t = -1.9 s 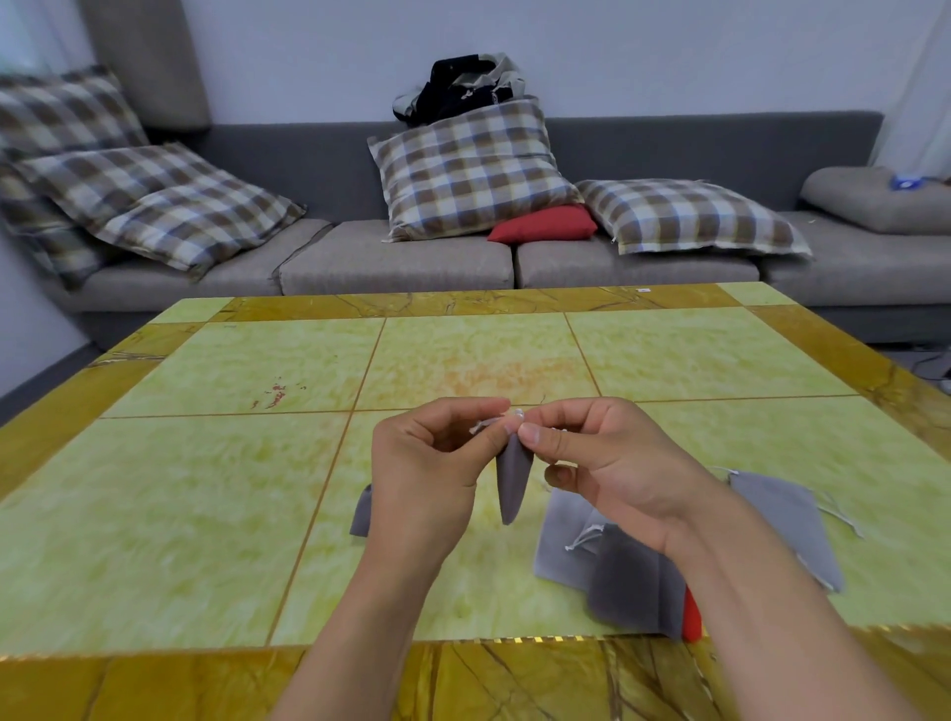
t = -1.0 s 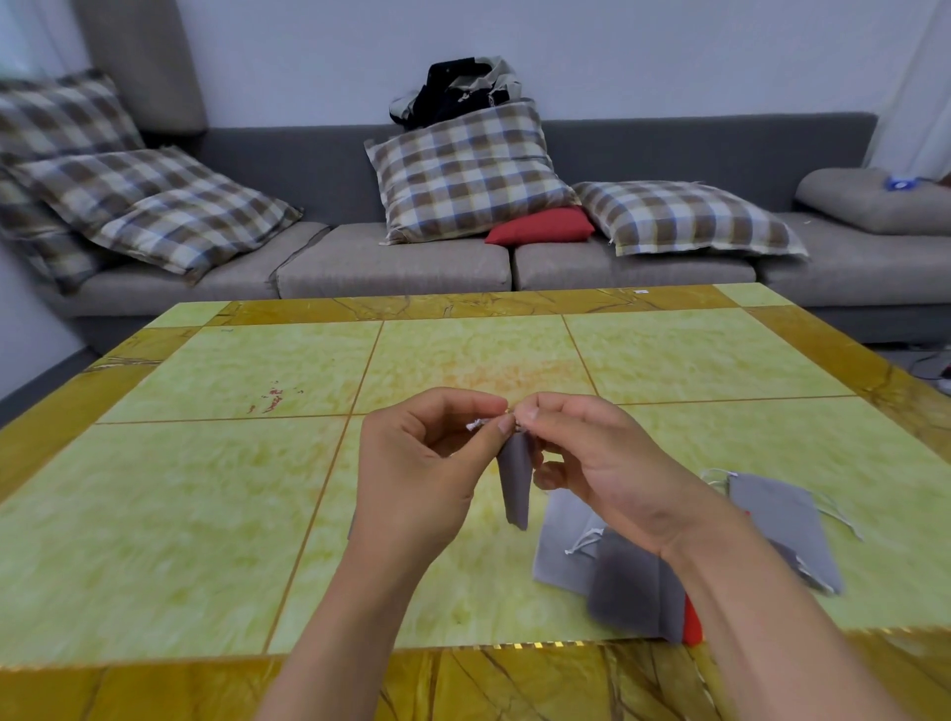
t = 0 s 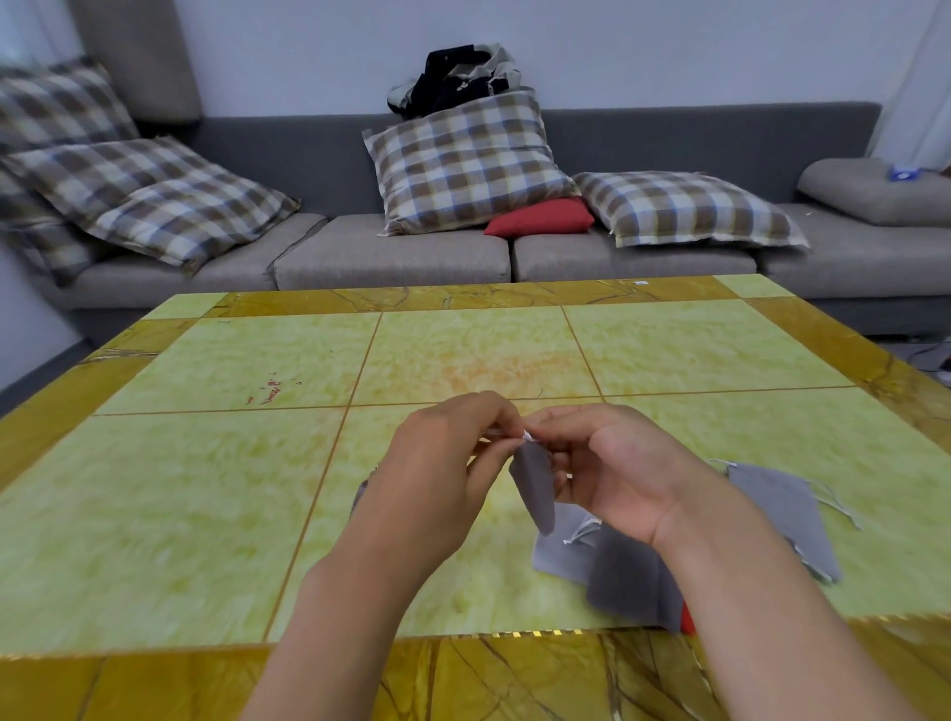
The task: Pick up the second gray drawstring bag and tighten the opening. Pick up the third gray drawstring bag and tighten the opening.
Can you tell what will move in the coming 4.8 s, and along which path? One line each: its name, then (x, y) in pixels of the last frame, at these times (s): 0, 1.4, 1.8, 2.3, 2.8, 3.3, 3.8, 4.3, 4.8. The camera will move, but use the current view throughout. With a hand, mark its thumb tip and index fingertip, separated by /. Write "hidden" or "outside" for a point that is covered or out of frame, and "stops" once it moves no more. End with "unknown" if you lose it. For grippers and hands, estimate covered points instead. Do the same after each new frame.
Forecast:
small dark gray drawstring bag: (533, 485) (496, 445) (492, 444) (390, 475) (394, 498) hidden hidden hidden hidden
small dark gray drawstring bag: (623, 574) (623, 574) (623, 574) (626, 578) (533, 472) (502, 452) (506, 419) (507, 378) (483, 442)
left hand: (516, 434)/(522, 437) (486, 399)/(493, 409) (471, 402)/(500, 415) (402, 483)/(360, 460) (552, 437)/(561, 438) (474, 372)/(506, 390) (414, 363)/(434, 364) (403, 348)/(424, 371) (460, 374)/(465, 345)
right hand: (518, 432)/(508, 440) (522, 399)/(522, 412) (524, 409)/(518, 426) (627, 565)/(624, 522) (545, 440)/(546, 430) (534, 406)/(532, 415) (575, 336)/(555, 353) (565, 336)/(586, 368) (536, 374)/(530, 374)

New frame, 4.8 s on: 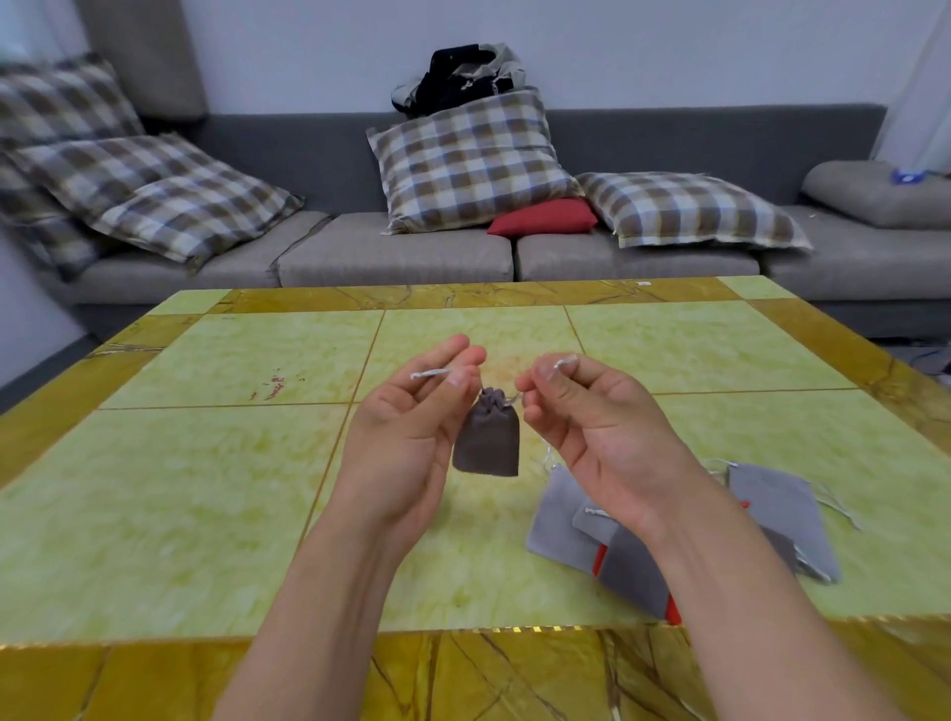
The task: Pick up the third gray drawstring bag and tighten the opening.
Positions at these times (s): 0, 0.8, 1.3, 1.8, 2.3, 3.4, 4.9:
small dark gray drawstring bag: (487, 437) (557, 490) (562, 468) (530, 411) (550, 473) (536, 462) (538, 428)
left hand: (464, 371)/(469, 343) (532, 400)/(539, 433) (528, 403)/(547, 425) (509, 399)/(530, 407) (513, 414)/(518, 411) (498, 389)/(504, 384) (467, 363)/(493, 386)
right hand: (539, 372)/(533, 371) (516, 403)/(505, 395) (539, 391)/(521, 383) (512, 429)/(506, 395) (507, 437)/(519, 430) (511, 408)/(497, 387) (572, 341)/(574, 357)

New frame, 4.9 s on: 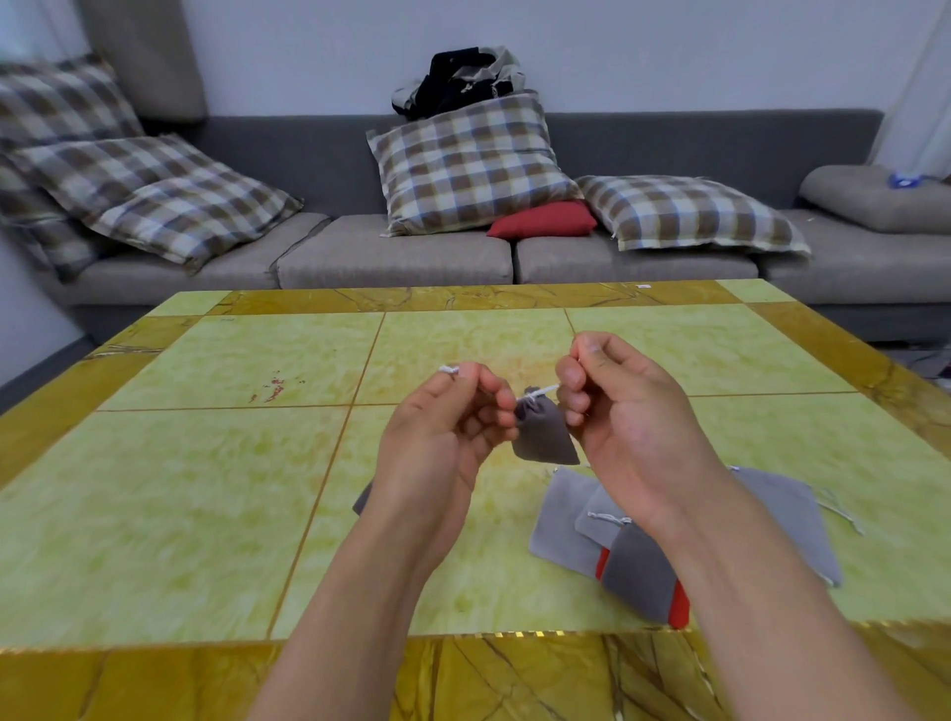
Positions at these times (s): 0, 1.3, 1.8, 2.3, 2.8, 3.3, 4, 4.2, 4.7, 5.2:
small dark gray drawstring bag: (544, 431) (525, 475) (501, 479) (505, 482) (493, 514) (478, 538) (482, 505) (499, 500) (501, 531) (535, 520)
left hand: (471, 365)/(497, 388) (510, 452)/(503, 460) (500, 417)/(520, 442) (487, 422)/(509, 437) (508, 446)/(526, 459) (512, 465)/(517, 480) (505, 444)/(487, 441) (495, 442)/(488, 415) (509, 464)/(511, 458) (527, 457)/(511, 423)
right hand: (575, 343)/(577, 359) (518, 442)/(533, 460) (517, 423)/(528, 436) (510, 428)/(507, 412) (519, 463)/(520, 445) (516, 484)/(523, 473) (513, 444)/(506, 421) (527, 450)/(522, 450) (500, 463)/(508, 465) (522, 441)/(524, 438)

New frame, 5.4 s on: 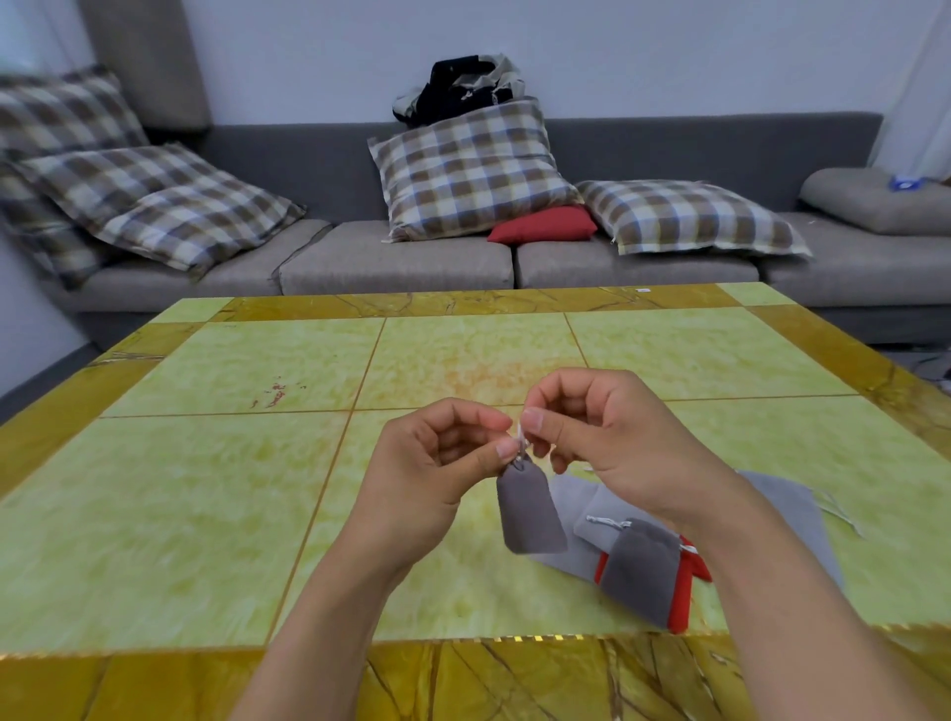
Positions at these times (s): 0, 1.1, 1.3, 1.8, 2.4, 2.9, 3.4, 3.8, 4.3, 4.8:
small dark gray drawstring bag: (529, 508) (492, 513) (507, 507) (514, 521) (559, 495) (541, 472) (550, 469) (538, 486) stops
left hand: (512, 445)/(507, 425) (501, 426)/(517, 457) (504, 432)/(519, 427) (513, 454)/(512, 426) (519, 436)/(522, 404) (505, 419)/(519, 412) (514, 425)/(510, 408) (516, 428)/(519, 407) (514, 419)/(510, 377) (514, 417)/(504, 374)
right hand: (522, 422)/(526, 430) (514, 436)/(503, 431) (511, 428)/(507, 432) (504, 451)/(499, 458) (521, 429)/(523, 428) (508, 432)/(505, 428) (526, 438)/(523, 431) (524, 437)/(526, 445) (528, 420)/(510, 407) (525, 413)/(514, 420)

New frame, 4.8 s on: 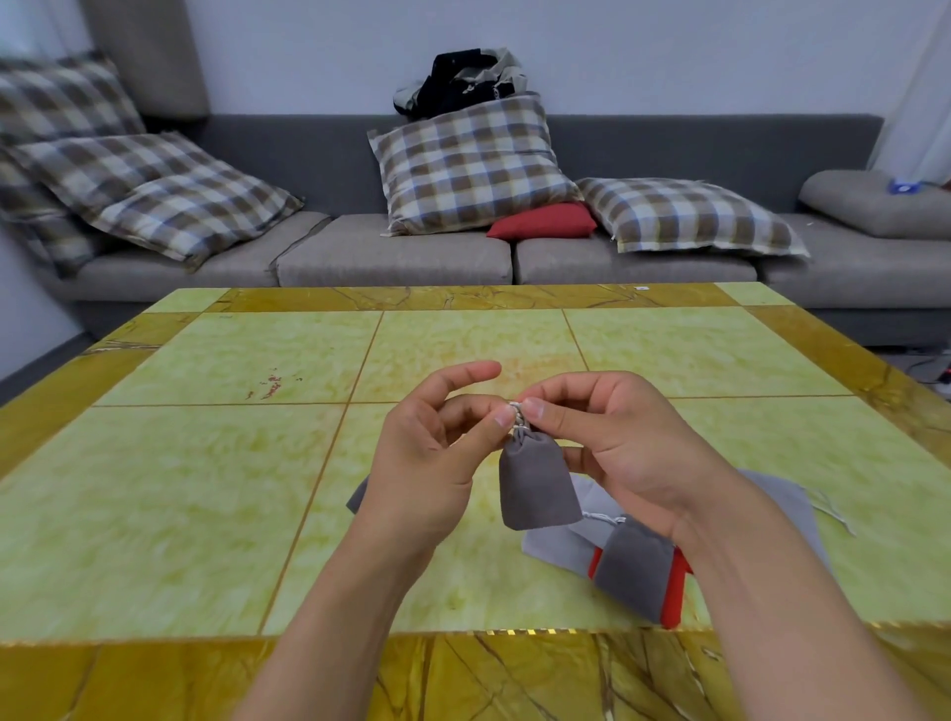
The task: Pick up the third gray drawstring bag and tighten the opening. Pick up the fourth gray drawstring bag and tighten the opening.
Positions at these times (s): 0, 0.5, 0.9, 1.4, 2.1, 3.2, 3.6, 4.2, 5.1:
small dark gray drawstring bag: (536, 482) (541, 470) (516, 472) (526, 466) (526, 494) (495, 416) (476, 419) (380, 454) (367, 434)
small dark gray drawstring bag: (633, 569) (633, 569) (633, 569) (633, 569) (633, 569) (633, 569) (634, 571) (635, 572) (495, 448)
left hand: (511, 410)/(501, 367) (510, 413)/(492, 367) (488, 407)/(502, 407) (496, 409)/(505, 397) (503, 442)/(501, 444) (454, 385)/(467, 387) (449, 399)/(462, 398) (336, 473)/(315, 457) (482, 398)/(494, 400)
right hand: (522, 406)/(511, 413) (520, 398)/(506, 408) (510, 398)/(491, 419) (510, 393)/(500, 397) (503, 421)/(490, 435) (519, 378)/(499, 396) (509, 396)/(488, 406) (629, 553)/(640, 519) (534, 411)/(534, 419)

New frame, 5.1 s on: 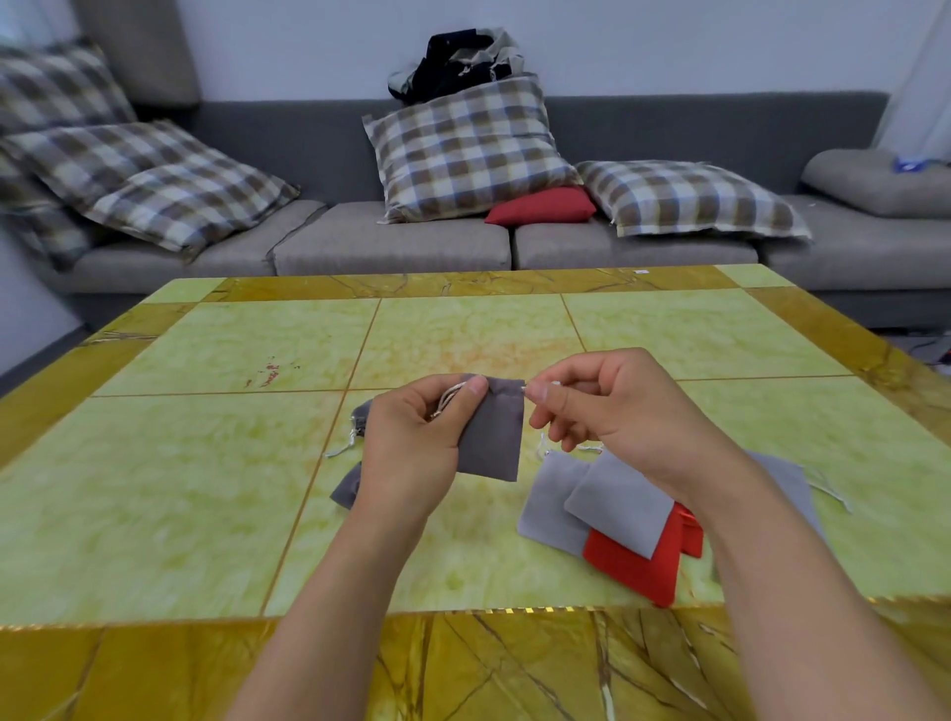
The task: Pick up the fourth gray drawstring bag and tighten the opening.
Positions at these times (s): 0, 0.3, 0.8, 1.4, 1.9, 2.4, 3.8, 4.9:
small dark gray drawstring bag: (489, 428) (521, 424) (500, 407) (482, 420) (510, 431) (554, 452) (509, 445) (514, 447)
left hand: (477, 380)/(490, 382) (476, 377)/(480, 419) (408, 336)/(417, 389) (435, 330)/(463, 355) (472, 363)/(493, 358) (511, 390)/(525, 411) (511, 403)/(512, 387) (503, 392)/(501, 378)
right hand: (530, 392)/(529, 400) (551, 364)/(551, 392) (571, 340)/(584, 379) (532, 339)/(539, 378) (532, 367)/(519, 352) (515, 381)/(508, 371) (500, 418)/(499, 432) (498, 404)/(497, 421)

